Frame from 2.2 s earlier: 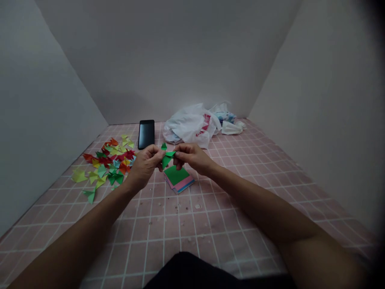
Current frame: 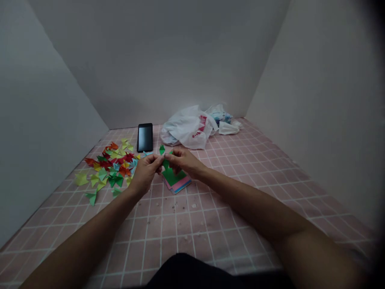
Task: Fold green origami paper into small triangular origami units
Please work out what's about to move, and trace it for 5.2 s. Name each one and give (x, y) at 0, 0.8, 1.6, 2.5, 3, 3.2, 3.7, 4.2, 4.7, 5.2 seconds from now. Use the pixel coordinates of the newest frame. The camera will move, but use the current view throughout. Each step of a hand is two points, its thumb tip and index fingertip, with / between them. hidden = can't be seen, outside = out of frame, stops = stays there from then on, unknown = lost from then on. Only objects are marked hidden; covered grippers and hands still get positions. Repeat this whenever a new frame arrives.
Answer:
folded green origami paper: (166, 162) (159, 166) (158, 167) (158, 167) (157, 168) (158, 167) (158, 166) (158, 167) (163, 167) (172, 157)
left hand: (168, 157)/(164, 164) (159, 165)/(157, 171) (159, 167)/(157, 173) (158, 168)/(155, 174) (158, 167)/(155, 173) (158, 166)/(155, 171) (157, 166)/(155, 171) (157, 166)/(155, 172) (160, 168)/(157, 175) (146, 153)/(147, 156)
right hand: (162, 155)/(169, 162) (161, 161)/(159, 173) (158, 168)/(163, 174) (157, 171)/(162, 175) (158, 169)/(162, 174) (159, 170)/(163, 166) (158, 168)/(162, 169) (158, 166)/(162, 170) (156, 169)/(162, 171) (170, 158)/(177, 164)

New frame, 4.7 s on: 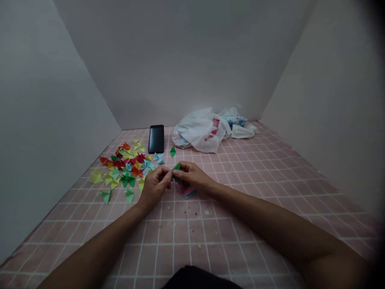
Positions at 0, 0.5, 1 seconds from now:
folded green origami paper: (177, 170) (186, 160) (195, 150)
left hand: (174, 172)/(171, 178) (160, 154)/(160, 158) (165, 136)/(152, 126)
right hand: (171, 172)/(176, 174) (183, 161)/(191, 167) (195, 150)/(199, 157)

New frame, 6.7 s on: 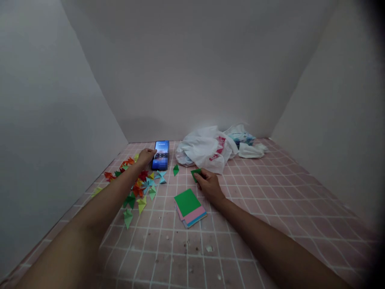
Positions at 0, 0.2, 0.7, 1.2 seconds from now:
folded green origami paper: (196, 174) (196, 173) (187, 184) (185, 187)
left hand: (157, 148)/(155, 146) (161, 153)/(161, 152) (182, 181)/(181, 187) (181, 185)/(179, 192)
right hand: (194, 174)/(199, 181) (194, 174)/(198, 181) (185, 184)/(189, 190) (182, 188)/(188, 194)

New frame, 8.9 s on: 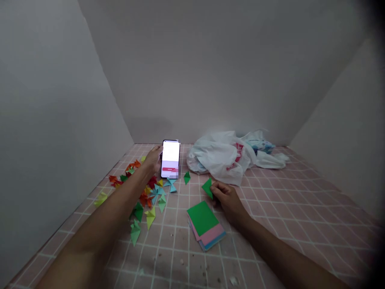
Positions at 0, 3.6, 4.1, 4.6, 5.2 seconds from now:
folded green origami paper: (208, 188) (207, 187) (207, 188) (208, 187) (197, 204)
right hand: (209, 187)/(213, 195) (210, 187)/(213, 194) (210, 187)/(213, 194) (210, 187)/(214, 194) (199, 206)/(203, 214)

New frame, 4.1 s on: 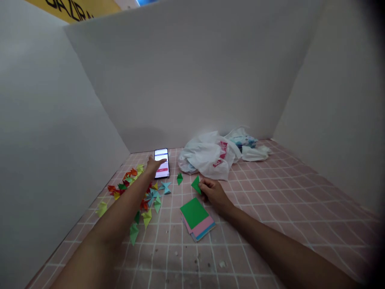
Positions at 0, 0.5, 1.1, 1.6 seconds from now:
folded green origami paper: (196, 185) (197, 184) (186, 199) (185, 207)
right hand: (198, 184)/(203, 190) (198, 183)/(203, 189) (187, 201)/(191, 207) (183, 206)/(190, 212)

